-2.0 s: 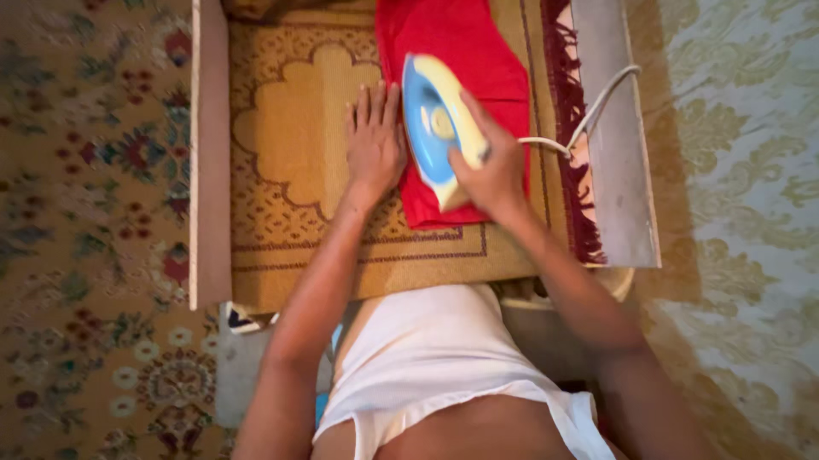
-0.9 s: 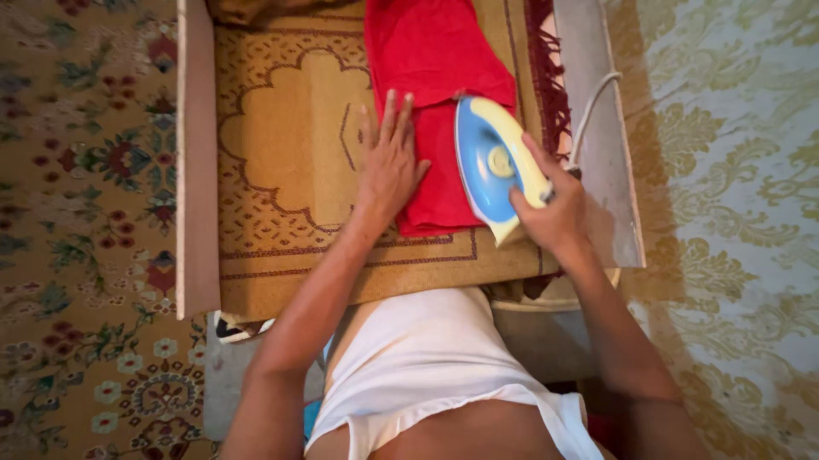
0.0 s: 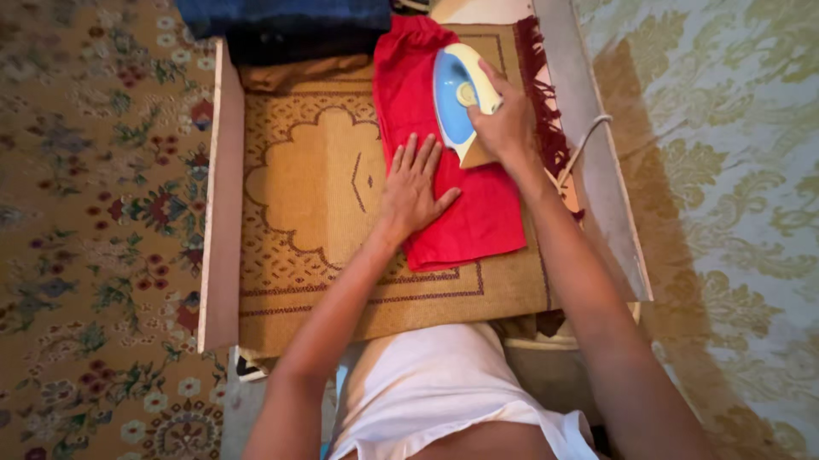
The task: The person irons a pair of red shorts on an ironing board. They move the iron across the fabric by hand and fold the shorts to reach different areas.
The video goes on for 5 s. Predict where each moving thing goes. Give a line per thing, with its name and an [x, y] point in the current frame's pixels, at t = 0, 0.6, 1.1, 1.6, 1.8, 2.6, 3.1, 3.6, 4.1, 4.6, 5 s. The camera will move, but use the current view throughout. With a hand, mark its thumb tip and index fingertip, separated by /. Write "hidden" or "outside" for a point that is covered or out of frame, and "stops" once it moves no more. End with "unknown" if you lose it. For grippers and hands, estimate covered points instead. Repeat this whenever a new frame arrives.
blue and cream clothes iron: [466, 100] [433, 126] [384, 124] [414, 125] [446, 154] [539, 4] [548, 17] [543, 24] stops
red shorts: [448, 147] [448, 147] [448, 147] [448, 147] [448, 147] [448, 147] [448, 147] [453, 138] [486, 162] [488, 155] [493, 281]
left hand: [460, 190]/[435, 141] [435, 186]/[395, 136] [438, 204]/[381, 134] [441, 209]/[386, 134] [441, 212]/[388, 136] [433, 198]/[380, 136] [407, 119]/[357, 89] [402, 120]/[382, 127] [401, 134]/[403, 106] [392, 170]/[356, 92] [377, 191]/[389, 187]
right hand: [472, 104]/[482, 57] [459, 138]/[470, 85] [431, 143]/[435, 93] [461, 149]/[468, 102] [497, 182]/[503, 123] [539, 15]/[554, 24] [529, 44]/[550, 42] [485, 117]/[496, 116] [576, 135]/[554, 115] [590, 178]/[590, 105] [611, 191]/[589, 193]

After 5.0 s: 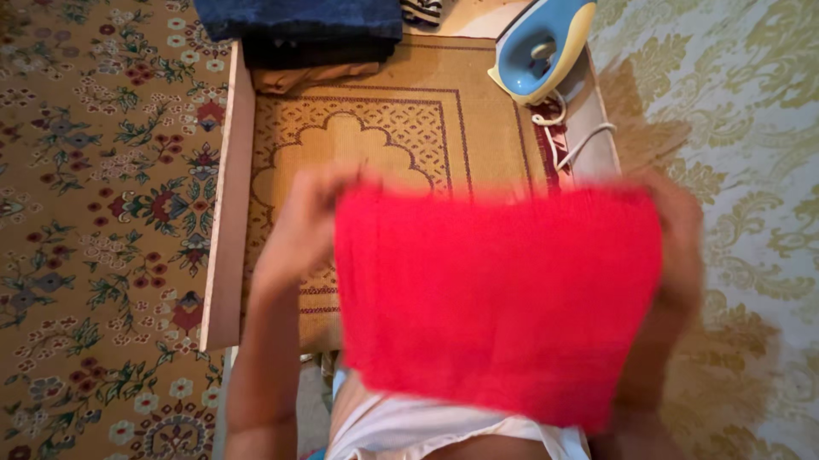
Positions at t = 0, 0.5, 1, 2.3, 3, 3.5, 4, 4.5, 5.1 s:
blue and cream clothes iron: [543, 49] [543, 49] [543, 49] [543, 49] [543, 49] [543, 49] [543, 49] [543, 49] [546, 30]
red shorts: [496, 300] [426, 121] [441, 186] stops
left hand: [382, 206]/[394, 202] [414, 177]/[354, 137] [400, 207]/[350, 158] [394, 81]/[382, 86] [401, 150]/[391, 161] [425, 253]/[407, 265] [422, 275]/[405, 252] [425, 283]/[399, 220] [449, 196]/[430, 152]
right hand: [617, 212]/[595, 213] [455, 190]/[508, 145] [485, 224]/[502, 219] [472, 94]/[498, 69] [502, 155]/[529, 135] [504, 177]/[534, 139] [446, 173]/[461, 134] [411, 94]/[422, 61] [557, 53]/[590, 34]

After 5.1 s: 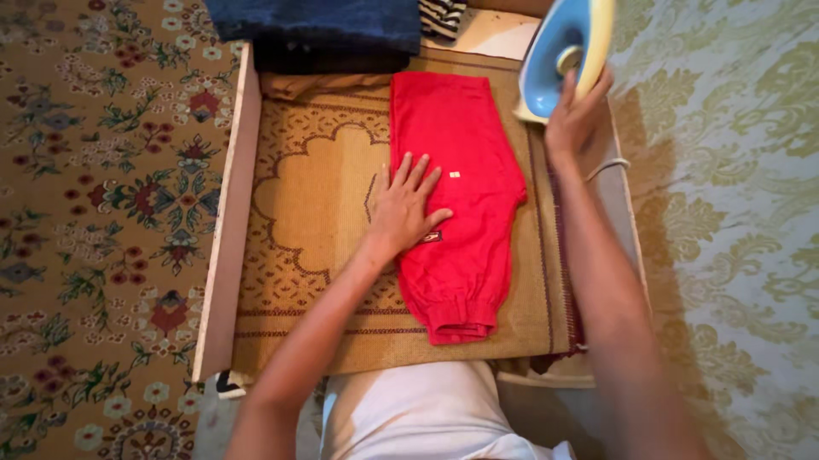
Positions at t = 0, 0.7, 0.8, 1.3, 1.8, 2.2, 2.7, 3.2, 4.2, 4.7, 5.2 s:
blue and cream clothes iron: [567, 59] [485, 132] [483, 128] [485, 116] [448, 174] [438, 149] [435, 147] [443, 148] [474, 165] [495, 168] [471, 160]
left hand: [453, 212]/[436, 166] [449, 209]/[443, 170] [450, 208]/[442, 167] [444, 206]/[429, 169] [409, 176]/[399, 155] [411, 175]/[401, 149] [407, 173]/[400, 144] [410, 179]/[402, 153] [407, 179]/[398, 149] [408, 176]/[397, 149] [406, 175]/[394, 143]
right hand: [569, 76]/[603, 60] [485, 110]/[495, 84] [480, 103]/[490, 74] [489, 97]/[499, 71] [455, 158]/[461, 126] [442, 134]/[451, 101] [436, 131]/[447, 96] [447, 135]/[454, 103] [482, 157]/[487, 126] [499, 155]/[508, 124] [473, 150]/[484, 115]

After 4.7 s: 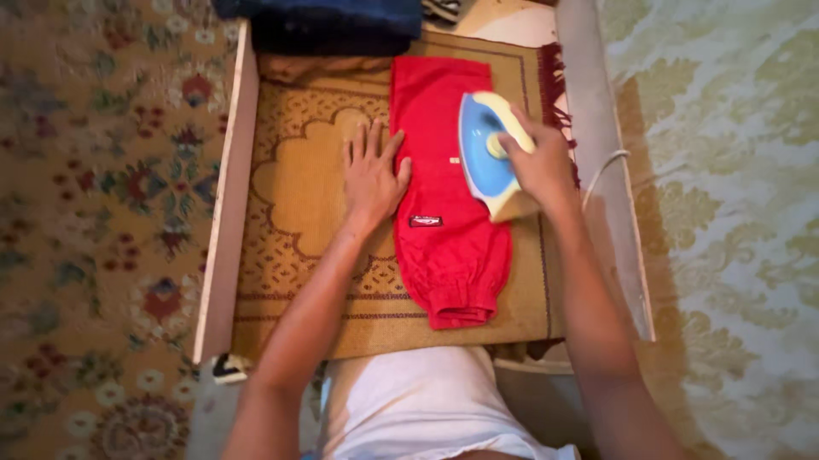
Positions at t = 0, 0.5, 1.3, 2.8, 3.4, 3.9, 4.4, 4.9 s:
blue and cream clothes iron: [496, 149] [473, 140] [436, 120] [486, 133] [438, 167] [431, 159] [481, 154] [487, 148]
left hand: [407, 156]/[398, 127] [405, 154]/[394, 121] [401, 152]/[388, 119] [410, 171]/[384, 124] [395, 156]/[385, 123] [393, 158]/[388, 127] [396, 170]/[404, 143] [412, 176]/[399, 138]
right hand: [501, 136]/[512, 105] [475, 129]/[487, 94] [439, 104]/[447, 74] [488, 108]/[507, 77] [438, 156]/[452, 119] [431, 145]/[447, 110] [490, 140]/[504, 107] [496, 137]/[510, 108]

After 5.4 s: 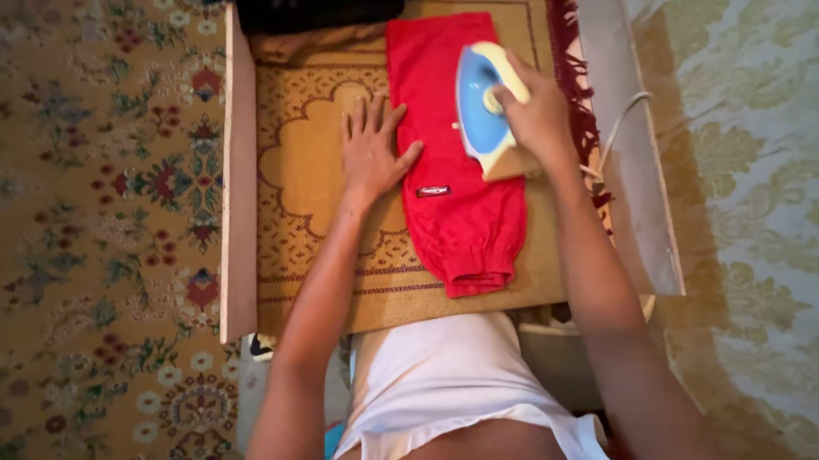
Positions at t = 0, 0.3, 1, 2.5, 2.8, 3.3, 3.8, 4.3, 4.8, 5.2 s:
blue and cream clothes iron: [493, 106] [464, 117] [421, 87] [493, 86] [453, 129] [423, 111] [423, 88] [484, 82] [493, 95] [460, 151]
left hand: [420, 148]/[402, 109] [412, 139]/[396, 100] [400, 129]/[388, 93] [405, 134]/[393, 100] [400, 129]/[389, 97] [399, 121]/[395, 98] [403, 140]/[391, 100] [402, 140]/[388, 105] [401, 143]/[387, 102] [395, 131]/[392, 103]
right hand: [496, 91]/[506, 50] [465, 87]/[472, 46] [425, 66]/[431, 25] [494, 53]/[510, 15] [467, 113]/[474, 75] [428, 93]/[437, 55] [423, 65]/[430, 31] [485, 51]/[495, 14] [489, 65]/[500, 32] [458, 132]/[466, 92]

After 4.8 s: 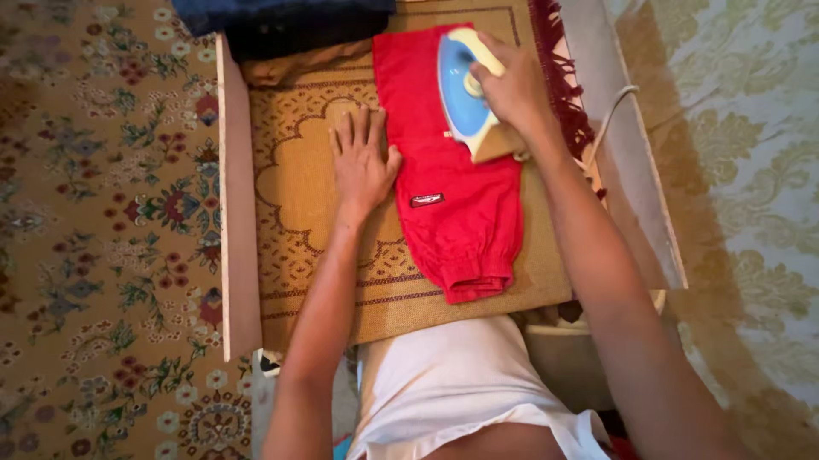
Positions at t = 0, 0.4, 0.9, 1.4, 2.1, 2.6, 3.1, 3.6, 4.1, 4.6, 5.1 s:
blue and cream clothes iron: [472, 91] [441, 145] [416, 142] [490, 78] outside [552, 13] [565, 29] [569, 22] stops
red shorts: [453, 164] [453, 164] [453, 164] [453, 164] [453, 164] [453, 164] [453, 164] [447, 148] [464, 145] [475, 179] [438, 130]
left hand: [395, 146]/[378, 107] [388, 135]/[383, 108] [392, 141]/[383, 113] [399, 146]/[386, 112] [411, 143]/[378, 136] [408, 149]/[384, 134] [415, 161]/[384, 149] [406, 145]/[381, 130] [401, 160]/[384, 81] [364, 195]/[398, 150] [382, 99]/[391, 109]
right hand: [472, 63]/[480, 30] [446, 130]/[452, 91] [425, 125]/[432, 87] [489, 59]/[498, 26] outside [535, 43]/[554, 43] [542, 82]/[586, 56] [487, 124]/[499, 121] [558, 101]/[533, 69] [604, 180]/[644, 83] [508, 85]/[514, 96]

